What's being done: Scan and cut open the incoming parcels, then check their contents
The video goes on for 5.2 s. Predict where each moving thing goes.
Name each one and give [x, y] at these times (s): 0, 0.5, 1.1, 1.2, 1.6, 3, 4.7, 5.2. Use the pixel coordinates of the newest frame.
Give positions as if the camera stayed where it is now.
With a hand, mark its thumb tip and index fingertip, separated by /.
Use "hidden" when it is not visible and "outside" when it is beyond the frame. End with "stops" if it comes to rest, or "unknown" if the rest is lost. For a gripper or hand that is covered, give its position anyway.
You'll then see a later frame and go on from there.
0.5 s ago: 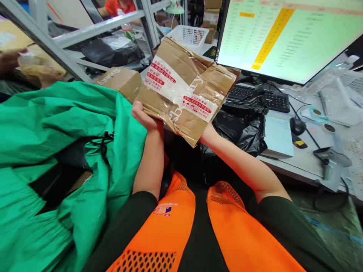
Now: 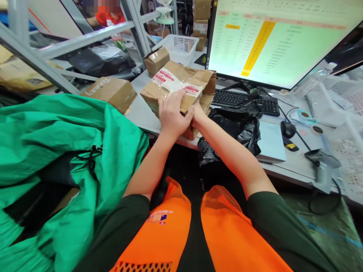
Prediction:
cardboard box with red-printed tape: [179, 91] [180, 90] [178, 89] [175, 92] [169, 88] [171, 109] hidden hidden
black plastic bag: [235, 130] [235, 130] [235, 130] [235, 130] [235, 130] [235, 130] [222, 102] outside
plastic-wrapped pale blue box: hidden [186, 92] [181, 94] [180, 100] [176, 97] [165, 109] hidden [293, 135]
left hand: [196, 112]/[186, 95] [170, 89]/[168, 100] [150, 95]/[141, 104] [144, 96]/[134, 105] unknown

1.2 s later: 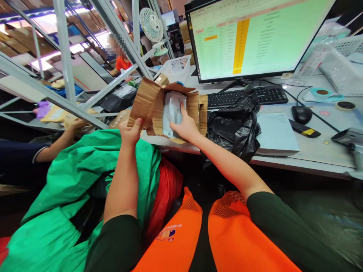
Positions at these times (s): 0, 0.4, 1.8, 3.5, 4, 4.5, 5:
cardboard box with red-printed tape: [167, 108] [162, 107] [169, 122] hidden hidden hidden outside
black plastic bag: [234, 130] [234, 130] [234, 130] [217, 104] outside hidden hidden
plastic-wrapped pale blue box: [173, 113] [169, 112] [159, 125] hidden [298, 119] stops
right hand: [170, 123]/[181, 102] [163, 122]/[175, 101] [162, 130]/[164, 116] [338, 158]/outside unknown

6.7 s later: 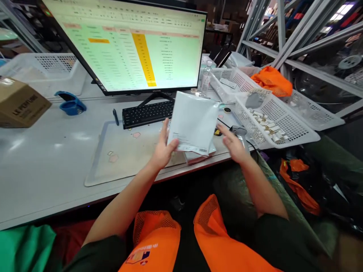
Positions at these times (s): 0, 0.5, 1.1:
plastic-wrapped pale blue box: [193, 123] [126, 143] [131, 144]
grey barcode scanner: [240, 134] [245, 139] [196, 133]
left hand: [176, 141]/[165, 122] [133, 162]/[106, 155] [137, 161]/[110, 157]
right hand: [226, 137]/[221, 127] [238, 142]/[240, 141] [193, 146]/[199, 146]

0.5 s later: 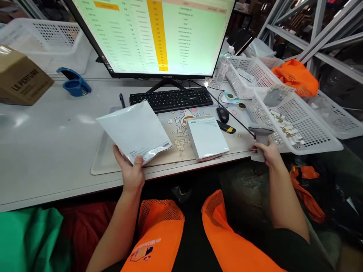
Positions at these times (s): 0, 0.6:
grey barcode scanner: [261, 141] [215, 131]
right hand: [253, 143]/[255, 142] [210, 145]/[217, 145]

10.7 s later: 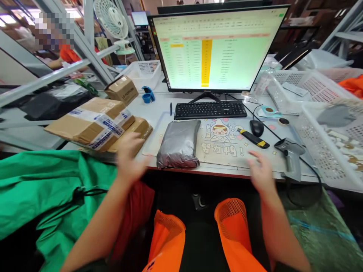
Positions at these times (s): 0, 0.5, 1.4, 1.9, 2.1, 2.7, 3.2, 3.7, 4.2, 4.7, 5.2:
grey barcode scanner: [291, 155] [292, 153] [258, 148] [293, 156] stops
black and yellow utility knife: [254, 138] [254, 138] [254, 138] [254, 138] [252, 138] [248, 137] [257, 132] [237, 177] [239, 158] [259, 153] [259, 153]
grey plastic mailer: [179, 144] [159, 127] [176, 138] [171, 140] [170, 147] [177, 135] [204, 158] [206, 151] [205, 149] stops
left hand: [166, 159]/[159, 142] [147, 137]/[150, 136] [155, 139]/[158, 140] [162, 151]/[150, 142] [163, 161]/[154, 153] [157, 145]/[154, 140] [198, 173]/[201, 162] [203, 164]/[203, 163] [198, 166]/[196, 170] [218, 151]/[211, 156] [210, 144]/[202, 150]
right hand: [245, 159]/[243, 153] [287, 159]/[295, 160] [245, 155]/[249, 149] [248, 128]/[250, 126] [224, 116]/[227, 111] [245, 138]/[249, 135] [258, 144]/[262, 138] [240, 189]/[238, 175] [252, 167]/[252, 156] [238, 160]/[236, 153] [215, 159]/[212, 159]

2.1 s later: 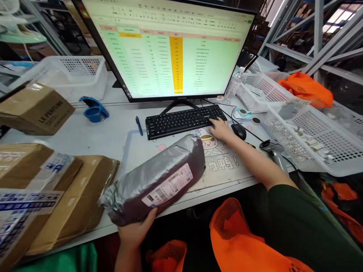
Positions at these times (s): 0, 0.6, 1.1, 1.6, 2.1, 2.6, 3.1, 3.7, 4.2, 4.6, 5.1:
black and yellow utility knife: [233, 140] [232, 140] [241, 136] [249, 197] [241, 172] [252, 159] stops
grey plastic mailer: [156, 181] [176, 178] [216, 195] [216, 184] [217, 184] [214, 179] [214, 177] [210, 179] [203, 178] [206, 207] [220, 243]
left hand: [150, 205]/[133, 196] [147, 202]/[136, 194] [211, 214]/[212, 199] [215, 199]/[214, 199] [211, 207]/[210, 211] [224, 175]/[216, 182] [214, 171]/[208, 182] [213, 170]/[207, 175] [194, 177]/[199, 170] [213, 221]/[198, 222] [189, 252]/[156, 267]
right hand: [210, 126]/[210, 119] [236, 146]/[237, 141] [249, 149]/[249, 142] [266, 219]/[258, 201] [261, 182]/[256, 170] [244, 177]/[238, 168] [223, 184]/[217, 183] [224, 182]/[219, 184] [204, 192]/[205, 189] [207, 215]/[214, 209] [251, 232]/[257, 227]

